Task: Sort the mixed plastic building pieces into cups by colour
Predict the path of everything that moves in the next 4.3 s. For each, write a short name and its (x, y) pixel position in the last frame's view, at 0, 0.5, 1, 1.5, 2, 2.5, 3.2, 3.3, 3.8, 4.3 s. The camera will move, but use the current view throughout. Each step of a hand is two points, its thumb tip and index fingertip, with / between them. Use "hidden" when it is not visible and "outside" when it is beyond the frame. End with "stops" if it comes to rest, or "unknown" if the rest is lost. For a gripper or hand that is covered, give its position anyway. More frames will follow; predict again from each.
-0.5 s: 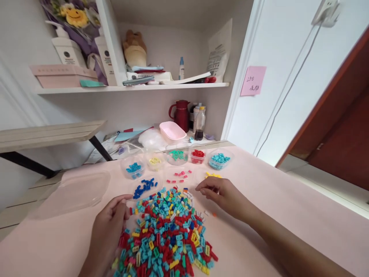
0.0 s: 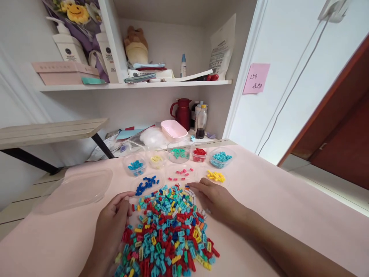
small dark blue building piece: (187, 187) (198, 193) (198, 194) (168, 186) hidden hidden hidden hidden hidden hidden
left hand: (132, 198)/(134, 193) (132, 200)/(134, 193) (130, 200)/(135, 194) (124, 202)/(132, 197) (122, 203)/(131, 198) (127, 201)/(133, 196) (133, 199)/(136, 193) stops
right hand: (198, 193)/(187, 186) (203, 190)/(195, 191) (205, 194)/(199, 196) (174, 186)/(174, 189) (163, 172)/(163, 177) (198, 182)/(193, 186) (198, 195)/(185, 192) (199, 196)/(187, 196) (201, 189)/(190, 185) (201, 193)/(192, 195)

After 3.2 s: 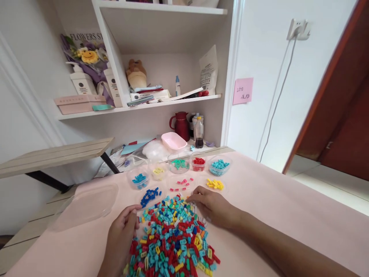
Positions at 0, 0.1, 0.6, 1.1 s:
right hand: (198, 204)/(187, 202) (200, 205)/(189, 206) (201, 198)/(191, 194) (202, 202)/(194, 205)

